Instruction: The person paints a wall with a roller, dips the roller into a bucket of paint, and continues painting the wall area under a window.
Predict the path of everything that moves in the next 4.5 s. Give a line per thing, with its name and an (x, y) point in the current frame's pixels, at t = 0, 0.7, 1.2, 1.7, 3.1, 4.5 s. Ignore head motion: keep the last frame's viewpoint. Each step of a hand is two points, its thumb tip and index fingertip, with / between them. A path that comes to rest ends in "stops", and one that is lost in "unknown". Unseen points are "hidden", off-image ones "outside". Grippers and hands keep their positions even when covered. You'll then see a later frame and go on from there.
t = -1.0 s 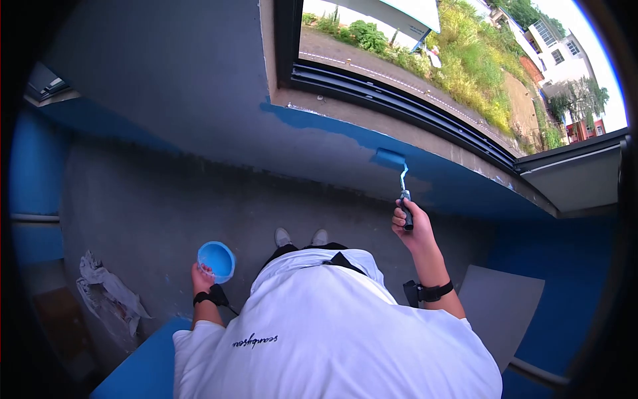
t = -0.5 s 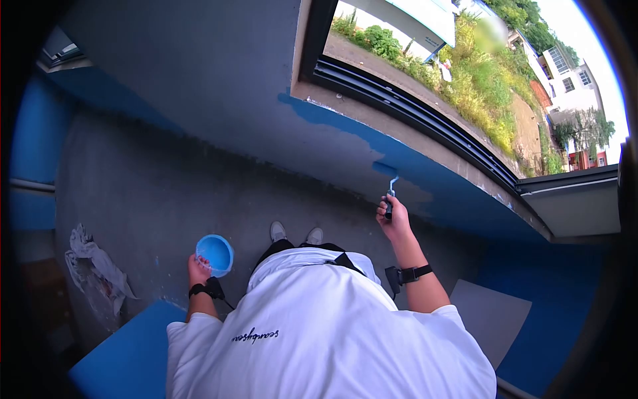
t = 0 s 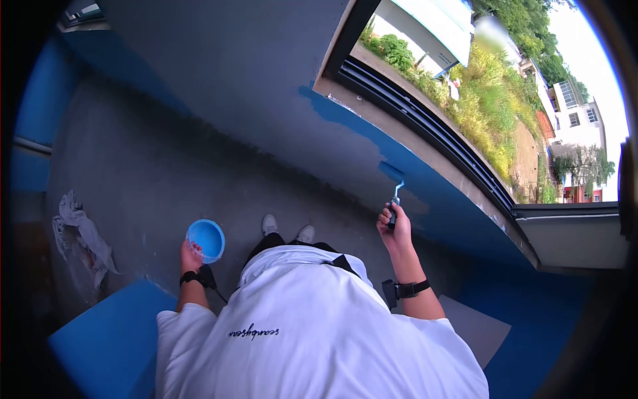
small blue paint roller: (396, 194) (396, 193) (396, 189) (380, 183) (372, 173) (357, 167)
right hand: (394, 203)/(388, 205) (395, 204)/(390, 206) (396, 200)/(391, 202) (380, 184)/(377, 187) (374, 176)/(370, 180) (359, 170)/(354, 174)

